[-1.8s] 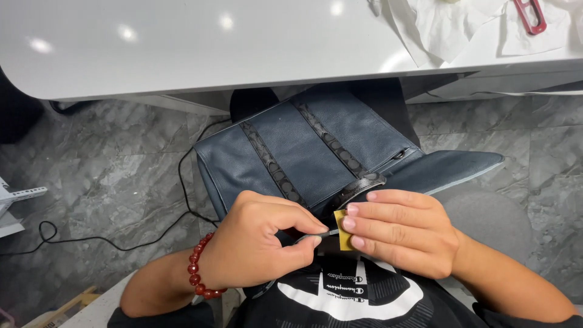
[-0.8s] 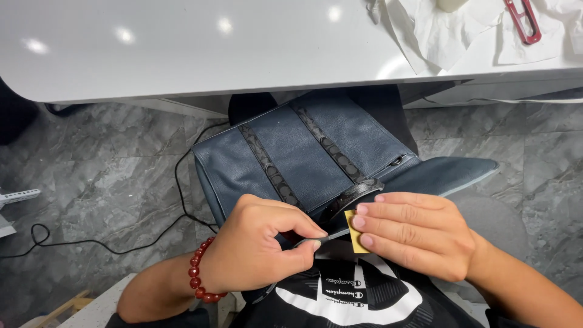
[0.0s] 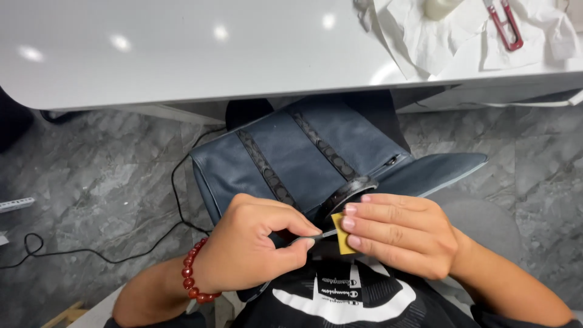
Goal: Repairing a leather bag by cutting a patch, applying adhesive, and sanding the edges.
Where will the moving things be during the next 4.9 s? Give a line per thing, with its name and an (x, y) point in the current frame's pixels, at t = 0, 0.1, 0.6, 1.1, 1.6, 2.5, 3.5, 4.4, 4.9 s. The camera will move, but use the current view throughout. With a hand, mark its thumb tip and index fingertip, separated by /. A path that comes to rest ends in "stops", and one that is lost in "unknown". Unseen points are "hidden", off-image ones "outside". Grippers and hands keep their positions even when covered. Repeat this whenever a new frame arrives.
navy blue leather bag: (302, 171) (303, 174) (303, 171) (304, 167) (306, 165) (271, 198) (263, 249) (296, 179) (303, 184)
yellow-backed sandpaper piece: (344, 233) (359, 228) (371, 213) (333, 224) (353, 218) (341, 217) (287, 249) (363, 213) (386, 229)
left hand: (309, 241)/(312, 234) (303, 240)/(308, 234) (294, 239)/(300, 230) (298, 239)/(303, 233) (298, 238)/(301, 231) (267, 267)/(273, 258) (53, 226)/(11, 194) (328, 236)/(323, 229) (343, 257)/(332, 253)
right hand: (357, 244)/(353, 228) (369, 235)/(366, 223) (374, 225)/(373, 213) (352, 235)/(347, 219) (367, 229)/(362, 215) (351, 221)/(347, 216) (299, 231)/(288, 246) (363, 211)/(367, 208) (385, 239)/(385, 228)

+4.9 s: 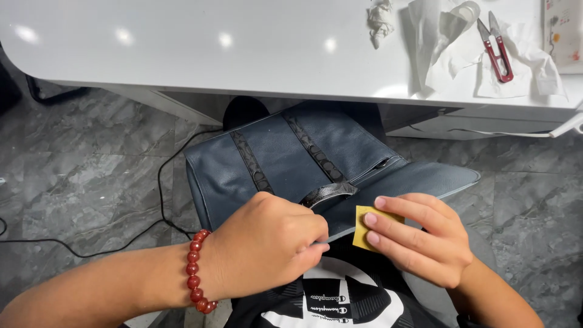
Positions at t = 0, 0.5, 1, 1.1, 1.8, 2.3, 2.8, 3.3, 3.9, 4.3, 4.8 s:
navy blue leather bag: (296, 175) (330, 180) (335, 189) (329, 184) (342, 184) (342, 182) (338, 182) (339, 180) (341, 180) (340, 182) (366, 181)
yellow-backed sandpaper piece: (369, 229) (380, 238) (390, 208) (371, 223) (376, 244) (419, 217) (363, 237) (363, 237) (390, 207) (474, 197) (510, 140)
left hand: (324, 250)/(314, 246) (334, 262)/(332, 253) (337, 246)/(328, 239) (336, 250)/(327, 244) (351, 263)/(339, 255) (347, 256)/(337, 251) (346, 257)/(337, 251) (344, 251)/(337, 245) (336, 255)/(328, 249) (331, 255)/(322, 249) (380, 273)/(366, 242)
right hand: (367, 238)/(368, 227) (393, 258)/(384, 247) (389, 226)/(390, 215) (381, 233)/(384, 220) (399, 249)/(401, 240) (415, 230)/(418, 223) (379, 246)/(382, 233) (386, 246)/(387, 232) (405, 224)/(407, 212) (473, 196)/(473, 194) (509, 145)/(496, 147)

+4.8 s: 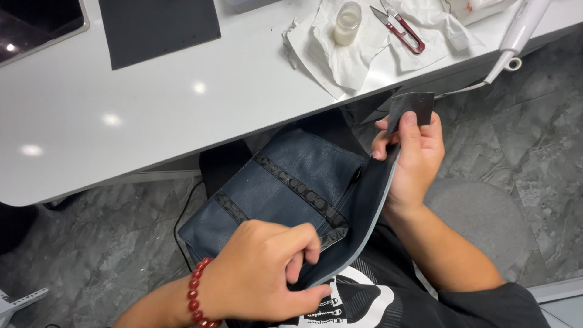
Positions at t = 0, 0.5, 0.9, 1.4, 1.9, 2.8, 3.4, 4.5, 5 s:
navy blue leather bag: (284, 206) (284, 203) (267, 205) (265, 201) (265, 200) (282, 202) (290, 205) (248, 215) (240, 209)
yellow-backed sandpaper piece: (412, 108) (430, 128) (350, 225) (360, 222) (369, 202) (392, 182) (373, 159) (360, 187) (333, 229)
left hand: (323, 286)/(302, 262) (356, 252)/(333, 249) (350, 247)/(339, 244) (351, 247)/(339, 242) (353, 250)/(343, 246) (357, 260)/(343, 258) (285, 290)/(272, 289) (290, 276)/(298, 248) (311, 262)/(319, 222)
right hand: (412, 114)/(404, 118) (429, 126)/(424, 122) (362, 224)/(354, 213) (369, 214)/(363, 205) (374, 211)/(361, 198) (384, 197)/(381, 183) (380, 164)/(369, 150) (363, 193)/(360, 174) (334, 241)/(332, 233)

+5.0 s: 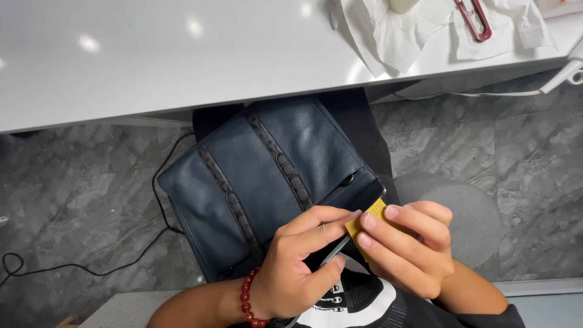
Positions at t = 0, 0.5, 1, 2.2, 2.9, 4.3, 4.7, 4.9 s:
yellow-backed sandpaper piece: (367, 225) (356, 217) (351, 225) (404, 211) (365, 224) (374, 225) (360, 230) (346, 250)
left hand: (339, 257)/(356, 216) (333, 246)/(350, 217) (332, 248)/(345, 219) (328, 253)/(346, 216) (325, 259)/(349, 222) (326, 260)/(352, 219) (326, 258)/(350, 220) (329, 256)/(352, 220)
right hand: (365, 238)/(368, 230) (367, 237)/(359, 223) (363, 236)/(359, 225) (406, 194)/(415, 194) (355, 232)/(371, 221) (386, 222)/(396, 218) (360, 252)/(365, 242) (359, 256)/(358, 247)

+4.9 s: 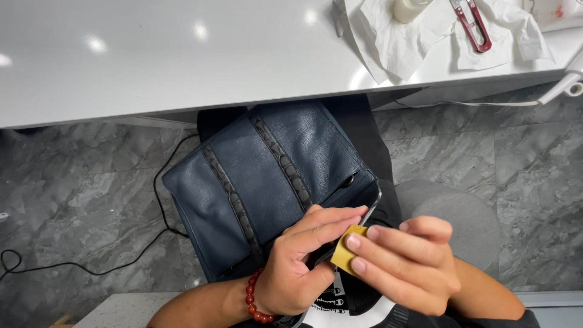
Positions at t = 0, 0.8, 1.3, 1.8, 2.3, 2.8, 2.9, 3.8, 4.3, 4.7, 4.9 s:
navy blue leather bag: (269, 190) (267, 189) (267, 188) (266, 190) (268, 195) (267, 194) (268, 193) (275, 192) (266, 191) (256, 195) (247, 194)
yellow-backed sandpaper piece: (350, 250) (371, 223) (409, 217) (354, 244) (392, 222) (387, 199) (403, 202) (397, 249) (378, 237) (359, 222) (367, 221)
left hand: (331, 256)/(356, 220) (330, 254)/(355, 223) (329, 260)/(356, 226) (330, 256)/(357, 222) (330, 256)/(352, 221) (330, 258)/(350, 219) (328, 255)/(346, 214) (327, 253)/(341, 210) (332, 254)/(345, 220) (337, 247)/(339, 228) (334, 245)/(330, 237)
right hand: (362, 257)/(362, 247) (367, 239)/(377, 232) (411, 209)/(420, 209) (363, 249)/(366, 240) (388, 227)/(394, 225) (378, 216)/(381, 207) (393, 203)/(401, 201) (385, 247)/(388, 239) (378, 233)/(387, 221) (356, 230)/(350, 217) (358, 229)/(353, 220)

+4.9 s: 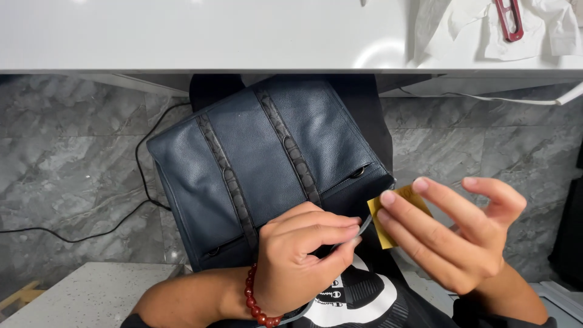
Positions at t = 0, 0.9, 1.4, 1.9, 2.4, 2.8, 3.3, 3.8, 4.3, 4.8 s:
navy blue leather bag: (264, 171) (266, 167) (268, 167) (273, 171) (281, 166) (289, 166) (293, 169) (298, 164) (313, 161) (310, 163)
yellow-backed sandpaper piece: (394, 213) (380, 228) (375, 242) (439, 202) (399, 221) (414, 205) (402, 212) (418, 192) (472, 207) (395, 238)
left hand: (353, 235)/(352, 226) (360, 238)/(341, 242) (362, 240)/(335, 251) (361, 241)/(345, 238) (363, 239)/(370, 229) (364, 245)/(374, 230) (358, 247)/(378, 219) (362, 248)/(379, 212) (360, 257)/(380, 220) (360, 253)/(382, 223)
right hand: (382, 221)/(379, 211) (383, 232)/(378, 222) (383, 239)/(377, 229) (419, 196)/(428, 192) (389, 227)/(389, 213) (394, 221)/(401, 208) (386, 224)/(401, 207) (411, 211)/(414, 192) (469, 198)/(476, 191) (390, 235)/(406, 222)

